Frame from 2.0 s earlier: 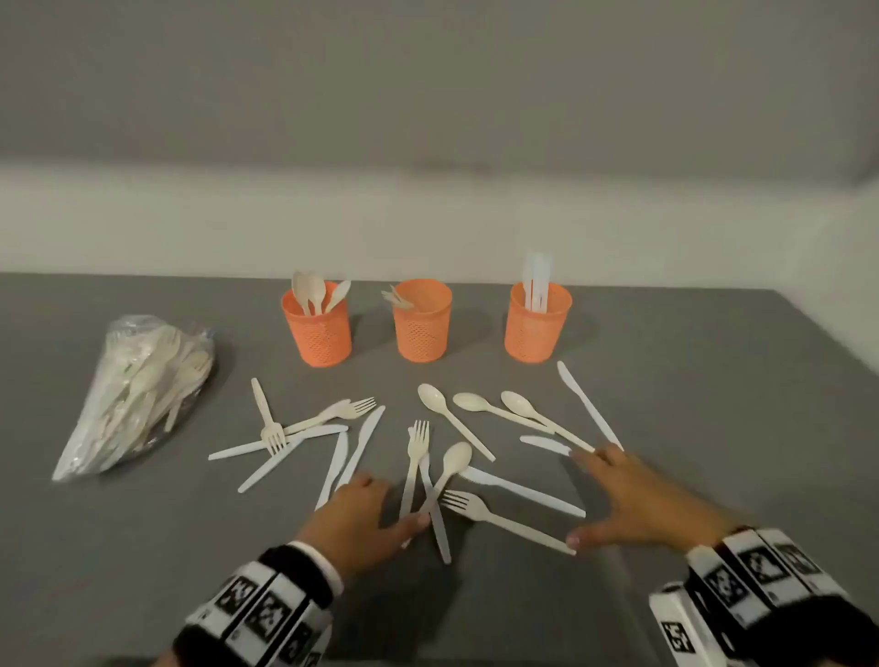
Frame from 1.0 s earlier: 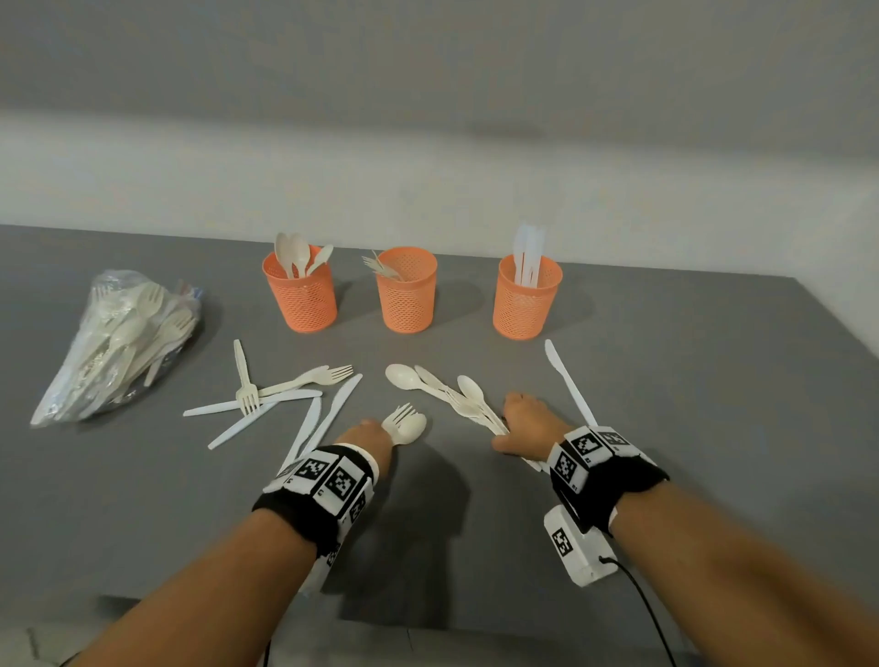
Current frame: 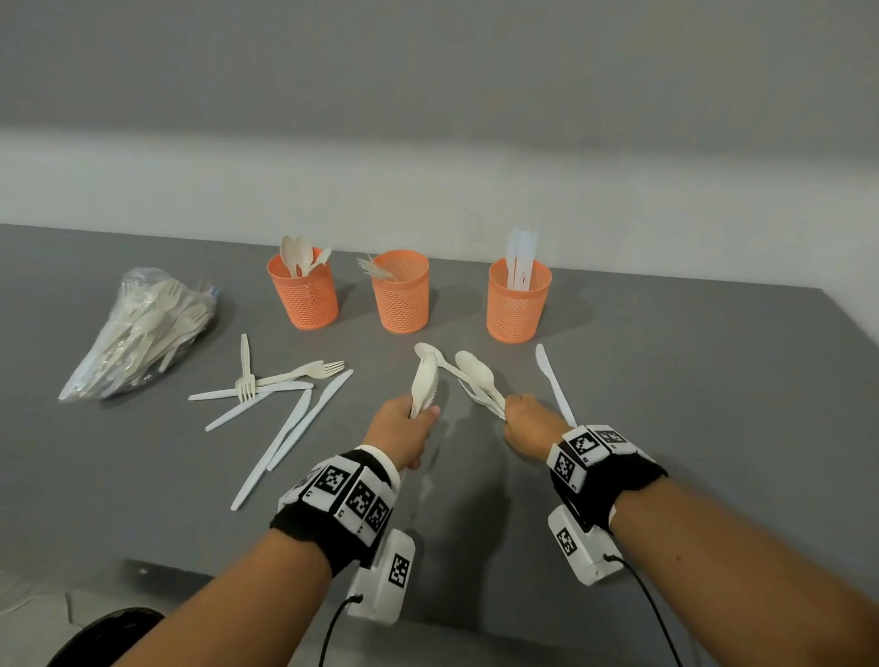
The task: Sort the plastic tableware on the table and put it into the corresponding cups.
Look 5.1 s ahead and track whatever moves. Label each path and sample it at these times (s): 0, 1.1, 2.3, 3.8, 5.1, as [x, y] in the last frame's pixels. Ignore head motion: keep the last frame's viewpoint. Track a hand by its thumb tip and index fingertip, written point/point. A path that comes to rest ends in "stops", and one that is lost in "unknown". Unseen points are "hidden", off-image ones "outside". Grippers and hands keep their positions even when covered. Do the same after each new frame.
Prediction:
bunch of mixed plastic cutlery: [423, 388] [458, 384] [198, 365] [345, 326] [359, 294]
white plastic knife: [555, 385] [555, 385] [398, 366] [398, 273] [544, 184]
pair of white plastic knives: [291, 432] [291, 432] [291, 432] [380, 298] [514, 221]
left hand: [434, 406]/[429, 419] [487, 365]/[501, 375] [236, 345]/[226, 354] [379, 326]/[385, 318] [387, 277]/[385, 280]
right hand: [512, 416]/[513, 411] [475, 280]/[465, 302] [420, 378]/[431, 379] [390, 277]/[370, 298] [537, 178]/[529, 186]

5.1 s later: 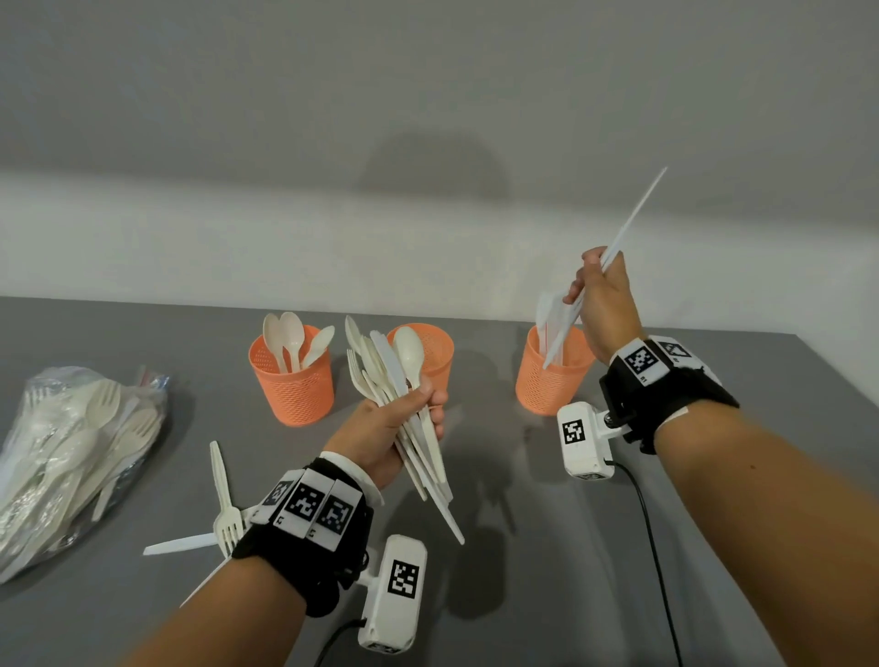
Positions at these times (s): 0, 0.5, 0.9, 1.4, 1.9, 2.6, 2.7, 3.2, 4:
bunch of mixed plastic cutlery: [405, 410] [414, 409] [407, 397] [402, 379] [400, 391] [355, 372] [361, 375] [399, 387] [447, 411]
white plastic knife: [604, 261] [564, 314] [541, 362] hidden hidden hidden hidden hidden hidden
pair of white plastic knives: [577, 305] [554, 350] hidden hidden hidden hidden hidden hidden hidden
small bunch of white knives: hidden hidden hidden [432, 387] [456, 411] [520, 431] [530, 415] [539, 303] [563, 345]
left hand: [433, 380]/[441, 391] [441, 383]/[442, 387] [435, 361]/[439, 361] [398, 341]/[428, 342] [400, 355]/[413, 357] [377, 352]/[380, 345] [386, 356]/[391, 347] [414, 367]/[422, 365] [481, 404]/[489, 405]
right hand: [591, 253]/[581, 261] [545, 323]/[543, 330] [505, 322]/[510, 305] [445, 435]/[429, 428] [476, 439]/[468, 460] [545, 461]/[542, 468] [555, 445]/[550, 451] [528, 319]/[529, 328] [474, 330]/[465, 326]

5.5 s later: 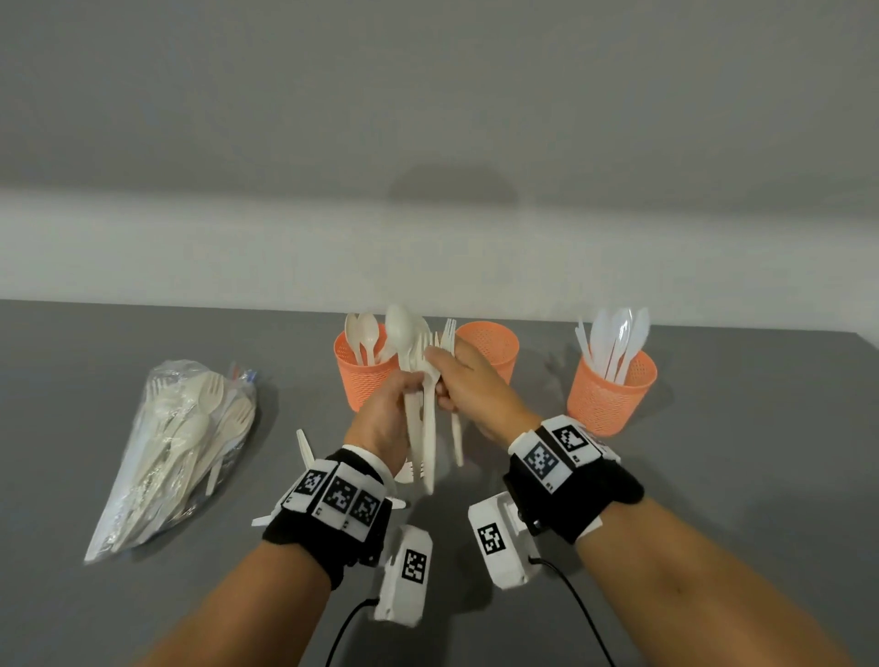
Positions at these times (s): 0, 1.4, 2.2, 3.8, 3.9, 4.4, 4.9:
bunch of mixed plastic cutlery: [416, 388] hidden [376, 339] stops
small bunch of plastic forks: [450, 385] [469, 337] stops
bunch of plastic forks and knives: [305, 468] [305, 468] [305, 468] hidden hidden [488, 443] [486, 401]
white plastic knife: hidden hidden hidden hidden hidden [577, 418] [562, 451]

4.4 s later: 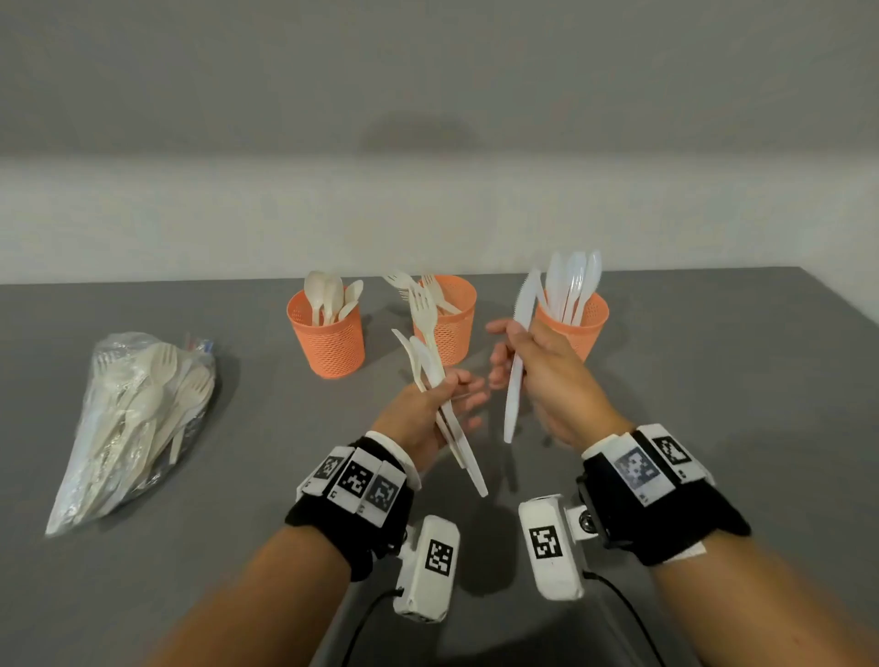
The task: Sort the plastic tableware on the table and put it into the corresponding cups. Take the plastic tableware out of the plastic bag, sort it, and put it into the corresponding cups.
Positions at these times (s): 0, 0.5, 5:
clear zip bag of cutlery: [135, 426] [135, 426] [466, 429]
bunch of plastic forks and knives: [438, 389] [435, 349] hidden
white plastic knife: [519, 358] [509, 391] hidden
left hand: [461, 375]/[476, 379] [417, 309]/[454, 321] [408, 369]/[419, 366]
right hand: [507, 323]/[482, 332] [484, 395]/[472, 402] [663, 575]/[607, 550]

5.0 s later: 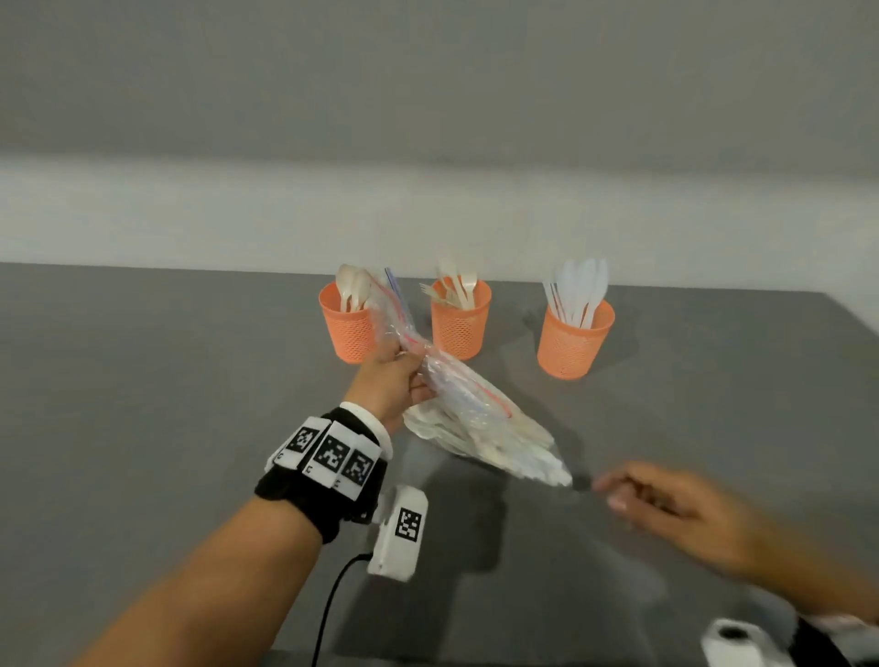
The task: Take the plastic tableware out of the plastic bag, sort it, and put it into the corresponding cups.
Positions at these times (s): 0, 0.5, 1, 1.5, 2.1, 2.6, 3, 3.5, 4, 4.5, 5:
clear zip bag of cutlery: [470, 406] [458, 403] [476, 400] [470, 387] [456, 392] [451, 394] [449, 403] [426, 411] [415, 420] [420, 425] [434, 408]
large bundle of plastic cutlery: hidden hidden hidden hidden hidden hidden hidden [414, 412] [399, 429] [418, 375] [465, 311]
left hand: [421, 347]/[432, 346] [453, 377]/[459, 372] [455, 310]/[447, 303] [379, 365]/[412, 346] [399, 413]/[398, 325] [399, 418]/[390, 332] [401, 422]/[392, 340] [370, 381]/[368, 355] [358, 398]/[349, 354] [362, 436]/[352, 364] [366, 390]/[365, 376]
right hand: [619, 514]/[583, 509] [451, 384]/[455, 380] [478, 373]/[481, 338] [532, 359]/[523, 350] [488, 341]/[473, 324] [443, 392]/[446, 362] [462, 423]/[460, 392] [436, 436]/[417, 390] [418, 451]/[399, 406] [432, 411]/[417, 375] [438, 329]/[441, 301]

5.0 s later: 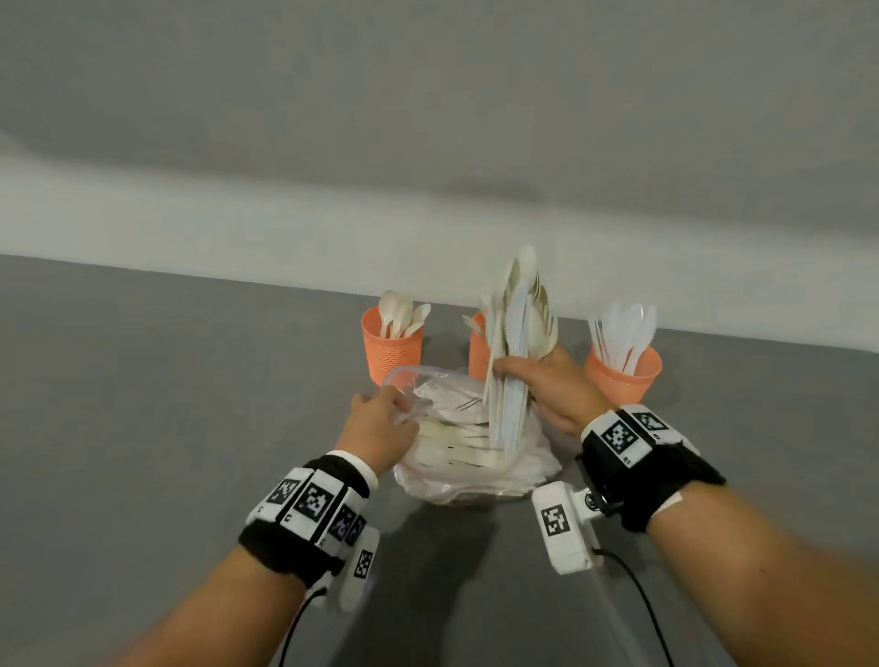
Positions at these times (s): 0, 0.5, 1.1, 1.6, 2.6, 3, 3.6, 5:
large bundle of plastic cutlery: [515, 351] [474, 381] [439, 345] [435, 340] [504, 355] [501, 359] [497, 358] [510, 348]
few translucent white knives: hidden hidden hidden hidden hidden [527, 334] [550, 307] [644, 311]
left hand: [407, 423]/[405, 407] [500, 365]/[510, 358] [459, 314]/[470, 318] [462, 325]/[467, 322] [523, 352]/[537, 332] [527, 359]/[530, 340] [534, 331]/[524, 335] [545, 325]/[535, 320]
right hand: [487, 368]/[489, 338] [457, 407]/[434, 368] [441, 350]/[429, 372] [464, 337]/[471, 335] [527, 346]/[518, 327] [527, 337]/[520, 337] [549, 326]/[548, 343] [624, 327]/[624, 312]

